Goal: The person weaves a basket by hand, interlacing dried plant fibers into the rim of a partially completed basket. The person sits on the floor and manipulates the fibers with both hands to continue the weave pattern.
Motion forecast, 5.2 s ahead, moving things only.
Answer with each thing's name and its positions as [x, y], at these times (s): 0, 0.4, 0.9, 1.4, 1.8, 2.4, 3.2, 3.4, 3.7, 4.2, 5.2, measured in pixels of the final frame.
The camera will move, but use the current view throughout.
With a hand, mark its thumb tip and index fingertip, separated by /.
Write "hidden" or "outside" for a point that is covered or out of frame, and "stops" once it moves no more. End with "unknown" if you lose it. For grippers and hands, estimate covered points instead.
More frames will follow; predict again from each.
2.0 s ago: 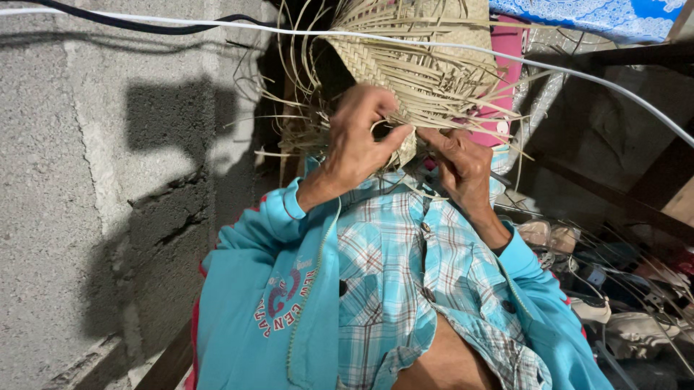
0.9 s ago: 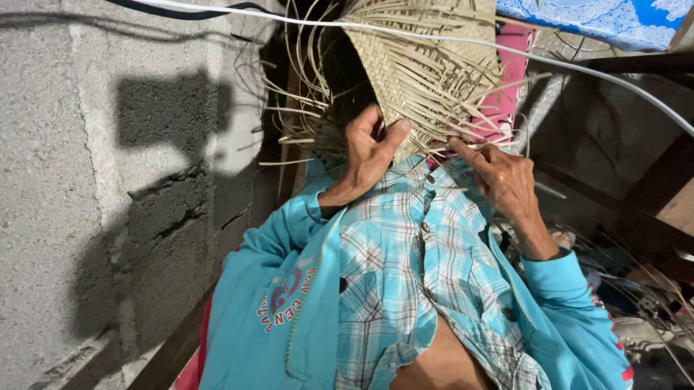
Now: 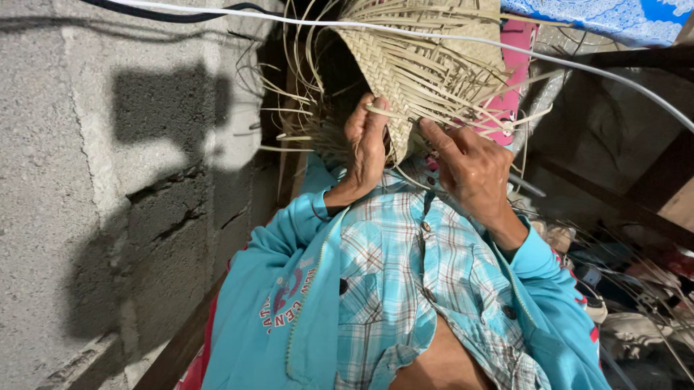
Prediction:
thin metal weaving tool: [525, 185] [533, 189] [537, 191] [534, 193] [508, 186] [503, 169] [499, 171] [497, 166] hidden hidden hidden
left hand: [382, 103]/[395, 103] [380, 106]/[397, 116] [389, 107]/[399, 112] [397, 112]/[409, 118] [396, 110]/[402, 120] [402, 116]/[400, 93] [392, 116]/[389, 115] [397, 112]/[391, 112] stops
right hand: [445, 155]/[427, 123] [460, 159]/[442, 134] [454, 157]/[438, 129] [452, 154]/[429, 122] [435, 158]/[421, 120] [439, 136]/[434, 124] [427, 129]/[428, 121] [427, 126]/[427, 121] [429, 124]/[430, 122] [428, 123]/[430, 125] [428, 123]/[433, 128]

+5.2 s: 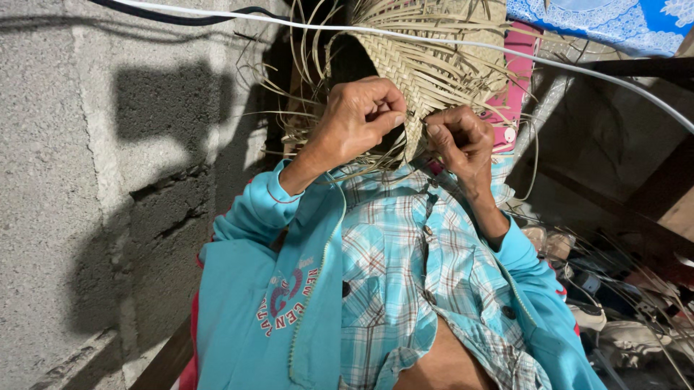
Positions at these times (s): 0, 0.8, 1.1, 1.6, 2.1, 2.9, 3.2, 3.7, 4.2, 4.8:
thin metal weaving tool: hidden [499, 177] [499, 174] [490, 176] [511, 184] hidden hidden [535, 196] [506, 174] [507, 175]
left hand: [402, 116]/[397, 113] [405, 121]/[393, 120] [409, 173]/[394, 148] [417, 119]/[416, 112] [412, 117]/[404, 113] [423, 130]/[408, 102] [410, 113]/[412, 107] [415, 120]/[414, 123] [409, 114]/[406, 135] [416, 127]/[423, 120]
right hand: [433, 126]/[437, 131] [436, 139]/[427, 116] [440, 139]/[430, 115] [430, 135]/[426, 120] [447, 162]/[430, 133] [585, 233]/[578, 203] [520, 200]/[514, 186] [456, 163]/[432, 128] [442, 151]/[431, 124] [441, 146]/[435, 128]

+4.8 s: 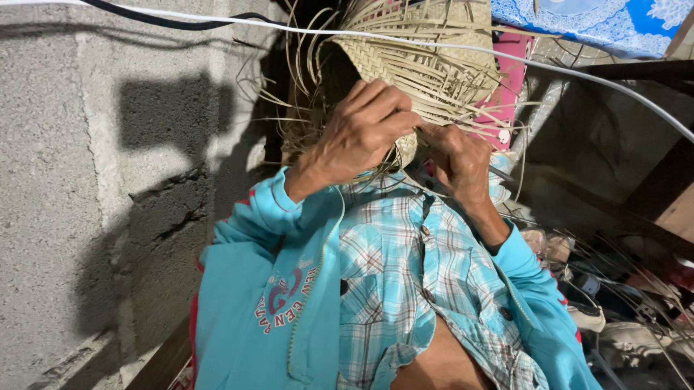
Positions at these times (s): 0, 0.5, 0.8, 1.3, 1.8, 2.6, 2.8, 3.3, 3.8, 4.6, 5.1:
thin metal weaving tool: [500, 173] [499, 172] [494, 170] hidden hidden hidden hidden hidden hidden [521, 200] [504, 189]
left hand: [410, 127]/[416, 121] [410, 154]/[412, 144] [394, 117]/[389, 116] [400, 125]/[396, 123] [413, 122]/[405, 119] [408, 165]/[398, 130] [417, 132]/[416, 139] [411, 124]/[412, 116] [398, 112]/[401, 131] [407, 125]/[398, 142] [409, 125]/[413, 128]
right hand: [435, 146]/[429, 128] [430, 137]/[428, 124] [429, 133]/[426, 123] [428, 134]/[429, 132] [428, 135]/[427, 129] [438, 147]/[432, 127] [435, 149]/[426, 126] [481, 167]/[467, 137] [623, 197]/[641, 184] [446, 169]/[417, 142] [437, 168]/[415, 138]

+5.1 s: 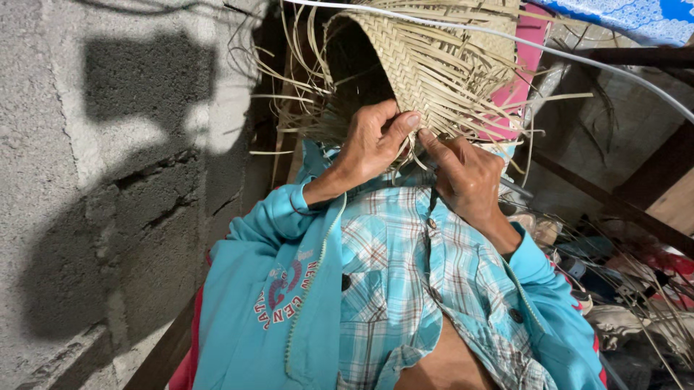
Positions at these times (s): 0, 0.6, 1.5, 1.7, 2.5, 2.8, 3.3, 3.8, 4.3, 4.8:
partly woven straw basket: [421, 60] [420, 58] [420, 58] [420, 56] [422, 60] [420, 60] [425, 70] [425, 77] [420, 70] [422, 66]
thin metal weaving tool: [515, 187] hidden hidden hidden [518, 173] [515, 179] hidden hidden hidden [542, 196]
left hand: [416, 116]/[420, 118] [404, 134]/[402, 131] [413, 137]/[407, 134] [417, 136]/[410, 133] [424, 139]/[416, 132] [420, 136]/[425, 125] [429, 154]/[439, 139] [436, 162]/[447, 157] [427, 137]/[423, 142] [427, 135]/[423, 136]
right hand: [443, 162]/[422, 130] [438, 143]/[433, 134] [445, 142]/[436, 127] [442, 144]/[435, 131] [448, 144]/[438, 132] [448, 154]/[435, 132] [458, 173]/[436, 145] [465, 187]/[448, 155] [537, 187]/[534, 172] [470, 177]/[446, 144]

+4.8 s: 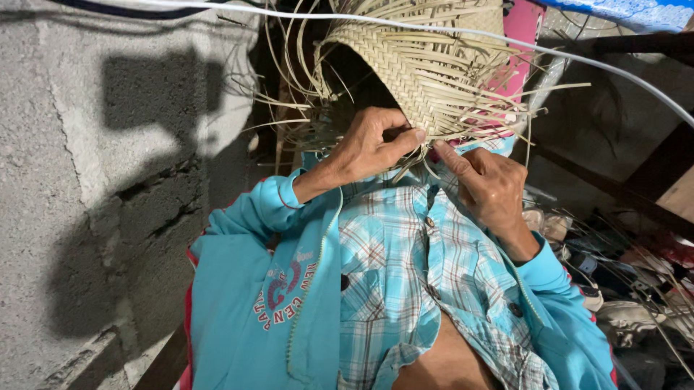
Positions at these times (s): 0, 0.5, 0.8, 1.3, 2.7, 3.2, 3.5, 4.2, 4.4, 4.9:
thin metal weaving tool: [538, 193] [546, 194] [542, 182] [515, 169] [504, 167] [501, 167] [498, 162] [503, 161] [503, 164] [509, 163]
left hand: [422, 135]/[418, 137] [424, 135]/[424, 131] [418, 131]/[422, 126] [418, 134]/[418, 138] [391, 117]/[396, 115] [387, 119]/[380, 113] [386, 120]/[380, 114] [385, 168]/[382, 162] [402, 137]/[397, 133] [410, 135]/[405, 131]
right hand: [466, 176]/[440, 143] [461, 168]/[435, 138] [453, 165]/[430, 134] [448, 153]/[432, 136] [428, 135]/[426, 129] [415, 153]/[410, 131] [416, 145]/[409, 128] [423, 132]/[427, 128] [424, 137]/[428, 133] [432, 135]/[436, 132]

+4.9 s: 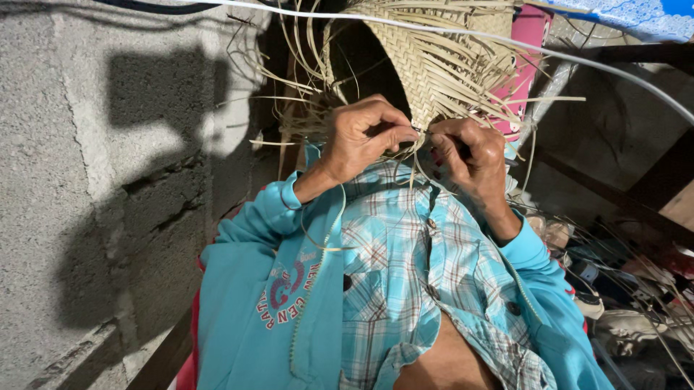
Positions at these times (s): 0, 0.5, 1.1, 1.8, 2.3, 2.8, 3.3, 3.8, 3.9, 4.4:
partly woven straw basket: [421, 63] [419, 63] [418, 66] [417, 75] [416, 77] [417, 73] [416, 71] [416, 63] stops
thin metal weaving tool: [512, 163] [515, 170] [521, 182] [526, 196] hidden hidden hidden [514, 171] [510, 170] [523, 171]
left hand: [412, 134]/[407, 130] [419, 132]/[411, 105] [410, 146]/[408, 141] [427, 158]/[441, 141] [427, 163]/[436, 153] [421, 142]/[422, 148] [414, 145]/[415, 146] [420, 128]/[420, 127] [419, 125]/[420, 123] [421, 118]/[425, 121]
right hand: [434, 134]/[438, 131] [437, 150]/[432, 135] [448, 169]/[424, 139] [455, 180]/[438, 152] [463, 192]/[445, 156] [521, 174]/[509, 142] [478, 154]/[472, 140] [443, 134]/[446, 124] [441, 131]/[447, 123] [445, 138]/[455, 132]

